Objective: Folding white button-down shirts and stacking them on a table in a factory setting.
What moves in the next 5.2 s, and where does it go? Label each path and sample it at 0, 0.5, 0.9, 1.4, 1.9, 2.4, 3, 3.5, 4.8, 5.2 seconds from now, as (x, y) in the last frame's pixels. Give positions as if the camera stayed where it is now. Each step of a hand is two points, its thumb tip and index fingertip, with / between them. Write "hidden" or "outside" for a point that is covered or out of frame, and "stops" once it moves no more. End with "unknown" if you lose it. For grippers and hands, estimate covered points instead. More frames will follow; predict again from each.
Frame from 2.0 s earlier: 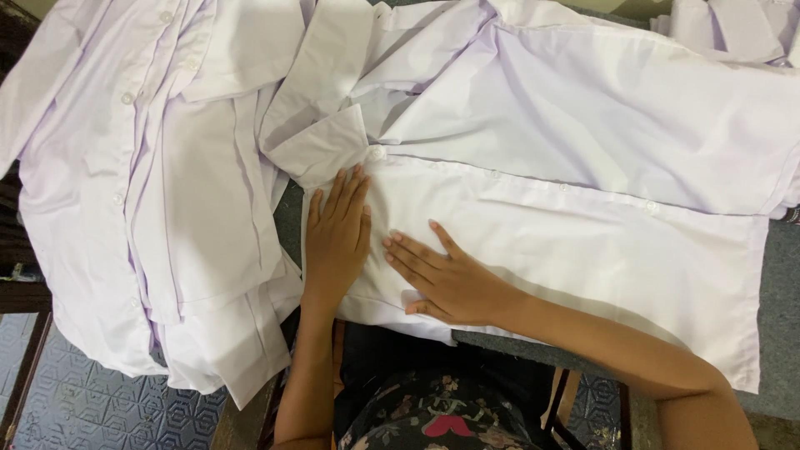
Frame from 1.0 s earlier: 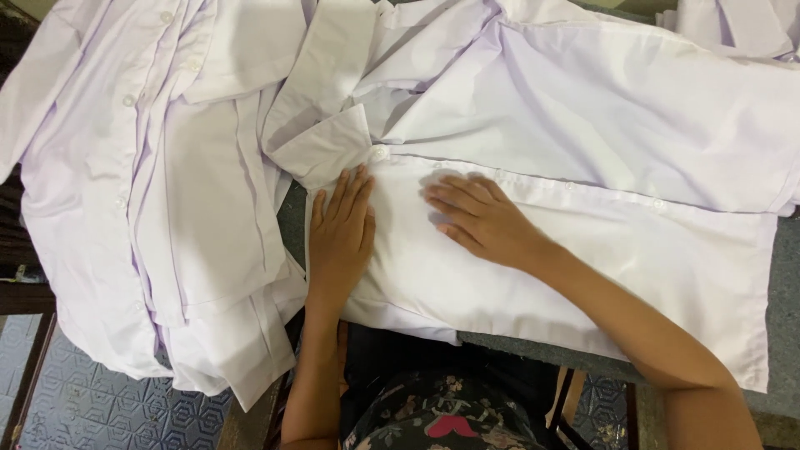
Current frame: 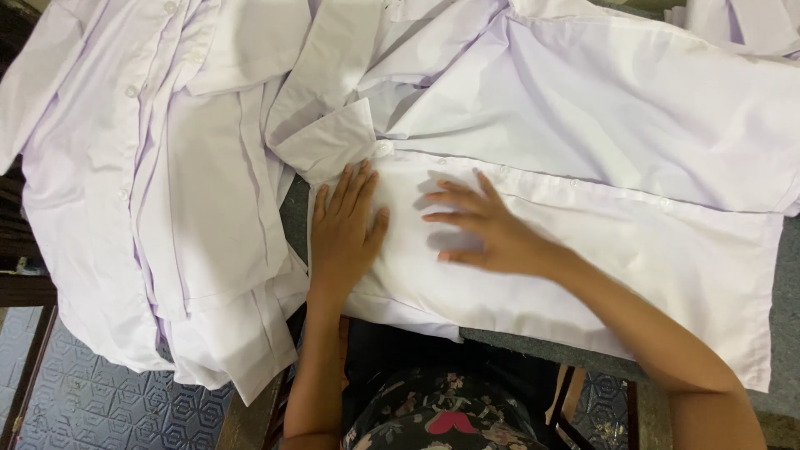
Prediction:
left hand: (386, 209)/(378, 176) (401, 217)/(377, 177) stops
right hand: (438, 262)/(421, 221) (426, 283)/(407, 237) (442, 238)/(440, 250) (440, 271)/(434, 241) (458, 305)/(427, 241) (443, 272)/(428, 240) (455, 300)/(425, 252) (436, 341)/(409, 297) (449, 345)/(430, 283) (470, 350)/(458, 314)

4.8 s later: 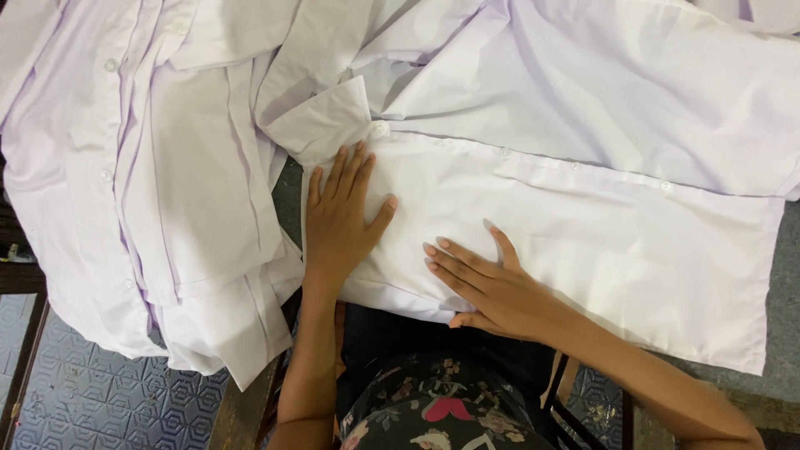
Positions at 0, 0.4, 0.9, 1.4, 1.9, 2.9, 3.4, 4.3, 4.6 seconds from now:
left hand: (396, 199)/(375, 159) (397, 199)/(375, 158) (398, 198)/(377, 158) (381, 194)/(375, 153) (420, 224)/(390, 182) (452, 280)/(473, 265) (376, 212)/(355, 169) (377, 211)/(361, 174) (377, 211)/(361, 174)
right hand: (447, 330)/(428, 267) (468, 335)/(456, 298) (485, 316)/(497, 332) (464, 332)/(454, 270) (479, 341)/(463, 292) (486, 307)/(478, 303) (426, 231)/(421, 226) (406, 208)/(409, 211) (431, 198)/(424, 211)

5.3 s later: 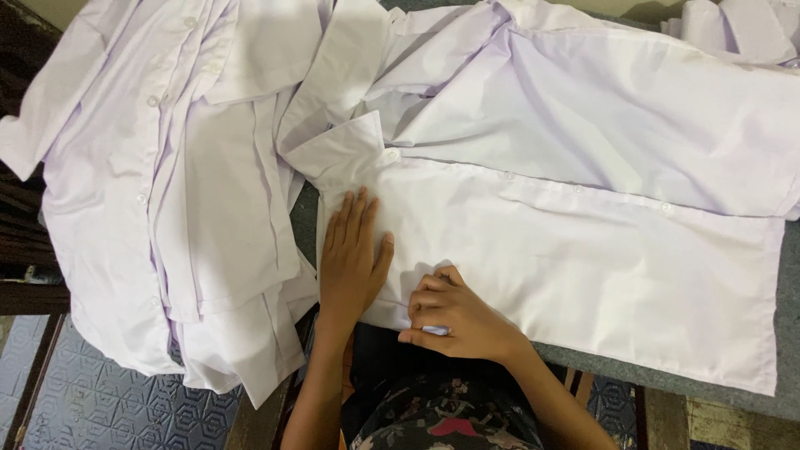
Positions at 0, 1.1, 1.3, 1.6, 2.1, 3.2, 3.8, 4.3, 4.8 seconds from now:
left hand: (389, 235)/(377, 201) (385, 231)/(360, 194) stops
right hand: (396, 333)/(421, 336) (440, 280)/(429, 244) (460, 277)/(451, 240) (501, 269)/(498, 233) (567, 266)/(566, 235) (707, 287)/(720, 258) (783, 310)/(784, 319) (775, 292)/(781, 303) (766, 290)/(779, 305)

